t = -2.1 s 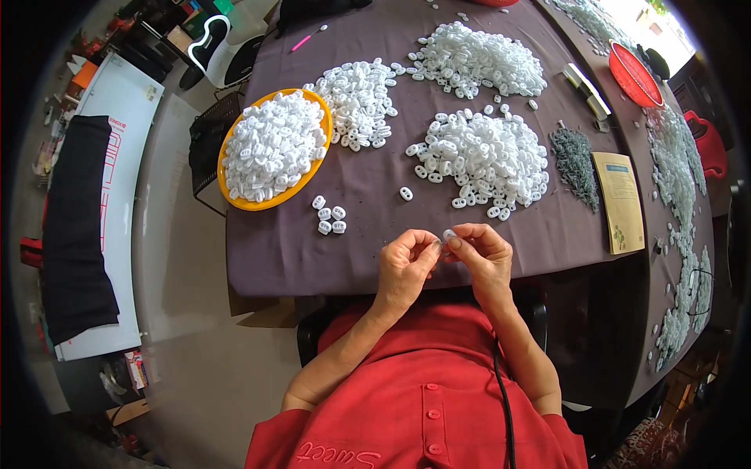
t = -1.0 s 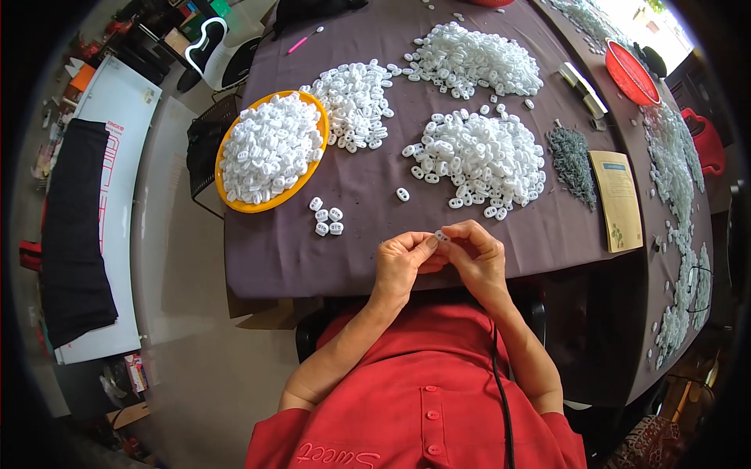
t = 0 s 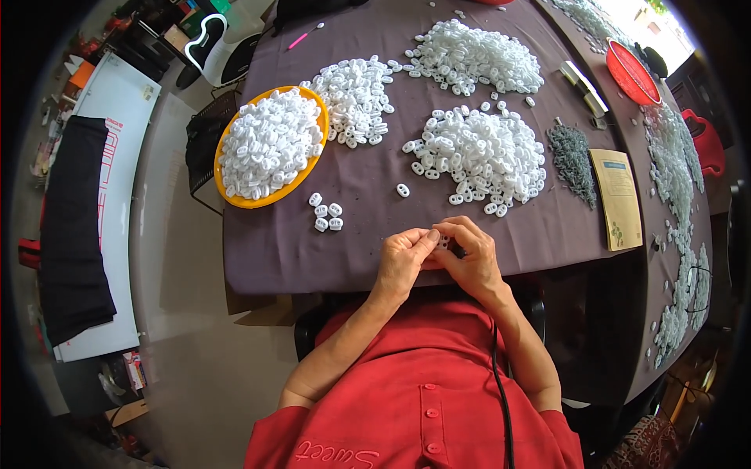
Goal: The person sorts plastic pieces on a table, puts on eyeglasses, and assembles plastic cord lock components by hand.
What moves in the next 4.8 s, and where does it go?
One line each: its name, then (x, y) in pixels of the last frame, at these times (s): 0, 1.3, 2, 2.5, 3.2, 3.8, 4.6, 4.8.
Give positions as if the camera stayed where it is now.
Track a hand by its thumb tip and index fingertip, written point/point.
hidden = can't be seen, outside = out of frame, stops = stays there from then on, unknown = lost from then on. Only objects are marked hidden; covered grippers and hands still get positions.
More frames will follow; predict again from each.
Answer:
white plastic cord lock: (445, 242) (439, 247) (434, 245) (396, 219) (347, 224) (339, 221) (326, 217) (326, 217)
left hand: (433, 230)/(443, 236) (431, 240)/(439, 245) (427, 234)/(433, 242) (386, 213)/(393, 219) (340, 219)/(345, 225) (362, 213)/(360, 214) (453, 193)/(449, 186) (437, 189)/(434, 184)
right hand: (438, 247)/(439, 230) (438, 249)/(437, 236) (437, 254)/(436, 239) (554, 187)/(552, 181) (566, 190)/(564, 185) (557, 186)/(559, 184) (554, 200)/(555, 201) (553, 201)/(555, 201)

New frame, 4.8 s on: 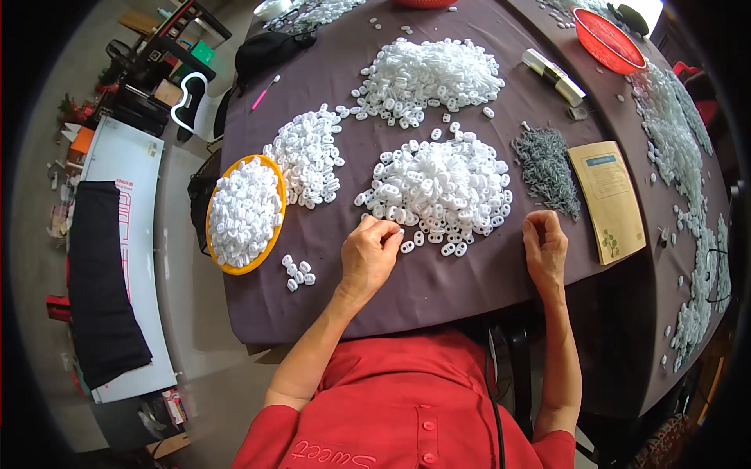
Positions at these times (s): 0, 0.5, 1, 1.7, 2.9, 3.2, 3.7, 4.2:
left hand: (398, 234)/(395, 229) (430, 229)/(426, 225) (418, 228)/(412, 227) (415, 225)/(415, 219) (398, 264)/(396, 264) (400, 276)/(405, 271) (398, 270)/(406, 269) (398, 269)/(405, 270)
right hand: (528, 222)/(530, 221) (531, 220)/(535, 221) (530, 219)/(534, 218) (532, 219)/(533, 212) (409, 262)/(409, 260) (408, 270)/(406, 268) stops

